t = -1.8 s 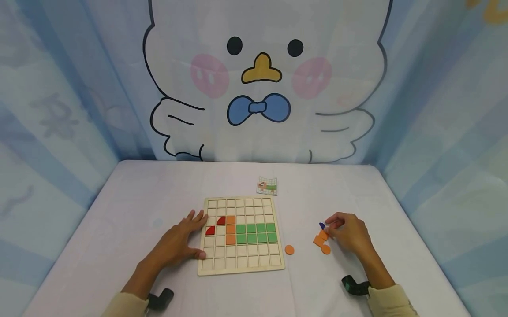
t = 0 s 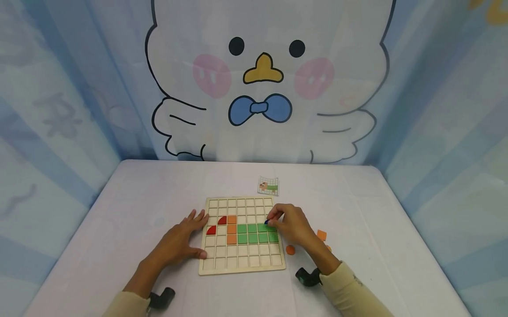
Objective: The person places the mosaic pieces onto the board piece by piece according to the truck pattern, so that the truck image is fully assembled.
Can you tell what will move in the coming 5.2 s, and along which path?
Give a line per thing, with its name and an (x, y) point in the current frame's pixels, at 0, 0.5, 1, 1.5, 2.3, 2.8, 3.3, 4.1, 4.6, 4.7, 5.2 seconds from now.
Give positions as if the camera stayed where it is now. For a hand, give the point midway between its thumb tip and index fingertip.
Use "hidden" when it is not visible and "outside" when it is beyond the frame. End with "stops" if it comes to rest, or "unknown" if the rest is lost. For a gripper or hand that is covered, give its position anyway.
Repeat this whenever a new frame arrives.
blue semicircle piece: (266, 222) (240, 224) (220, 230) stops
right hand: (269, 220) (243, 222) (223, 228) (221, 229) (233, 223) (261, 223) (286, 225) (313, 234) (317, 235) stops

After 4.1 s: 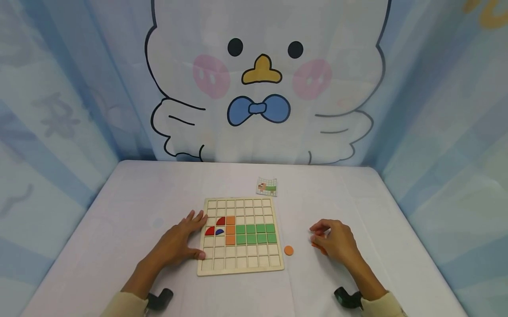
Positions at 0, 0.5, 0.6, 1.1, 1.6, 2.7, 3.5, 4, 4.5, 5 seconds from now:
orange square piece: hidden (320, 235) (320, 235) (321, 236) (315, 236) (254, 235) (226, 237) (219, 238) stops
right hand: (312, 234) (316, 235) (317, 235) (319, 235) (312, 233) (256, 232) (228, 234) (223, 235) (224, 236) (230, 235)

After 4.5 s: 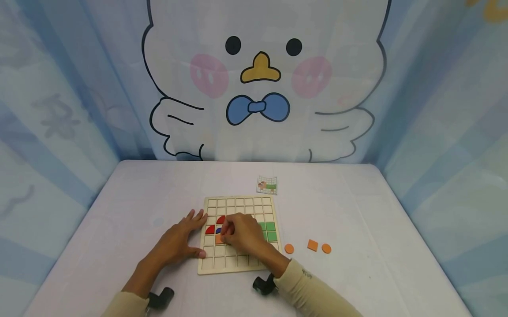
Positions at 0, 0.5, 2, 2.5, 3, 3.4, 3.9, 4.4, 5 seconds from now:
orange square piece: (313, 245) (313, 245) hidden (312, 244) (307, 245) (299, 241) (283, 235) (268, 232) (245, 233)
right hand: (224, 235) (230, 234) (304, 238) (310, 240) (306, 243) (301, 239) (285, 234) (269, 231) (246, 230)

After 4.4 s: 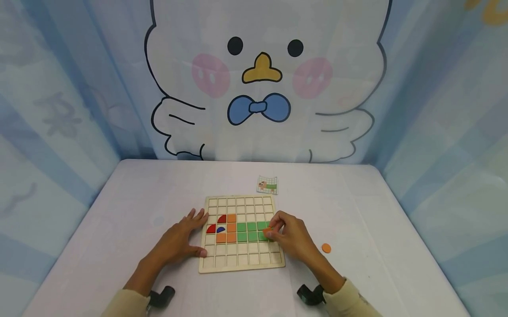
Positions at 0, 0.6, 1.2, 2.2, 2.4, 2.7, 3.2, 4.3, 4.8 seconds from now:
orange square piece: (268, 232) (245, 232) (225, 236) (210, 239) stops
right hand: (269, 230) (246, 230) (225, 234) (214, 237) (216, 238) (223, 238) (242, 238) (282, 241) (288, 242)

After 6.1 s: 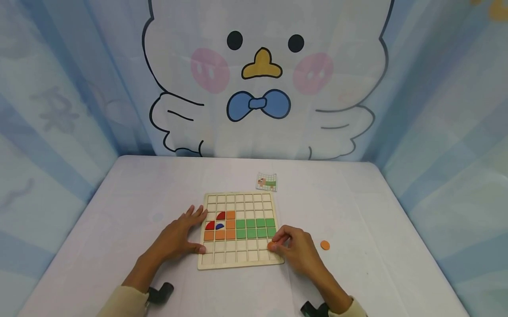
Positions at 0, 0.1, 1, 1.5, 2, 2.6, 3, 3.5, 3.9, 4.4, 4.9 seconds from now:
orange round piece: (271, 247) (267, 247) (233, 254) (220, 255) stops
right hand: (273, 244) (269, 244) (234, 250) (221, 251) (221, 254) (232, 245) (251, 241) (262, 241) (272, 239) (283, 238) (304, 237)

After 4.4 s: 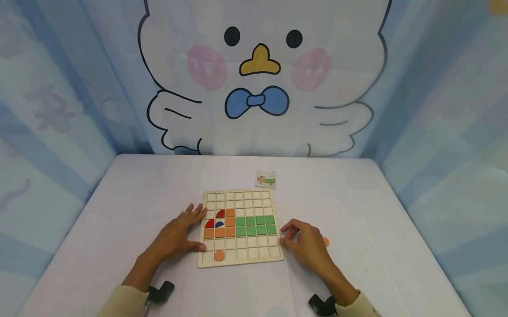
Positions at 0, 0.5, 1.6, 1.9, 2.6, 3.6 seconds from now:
orange round piece: (326, 242) hidden (323, 241) (312, 241) (277, 241) hidden
right hand: (282, 235) (303, 234) (322, 240) (312, 240) (278, 240) unknown

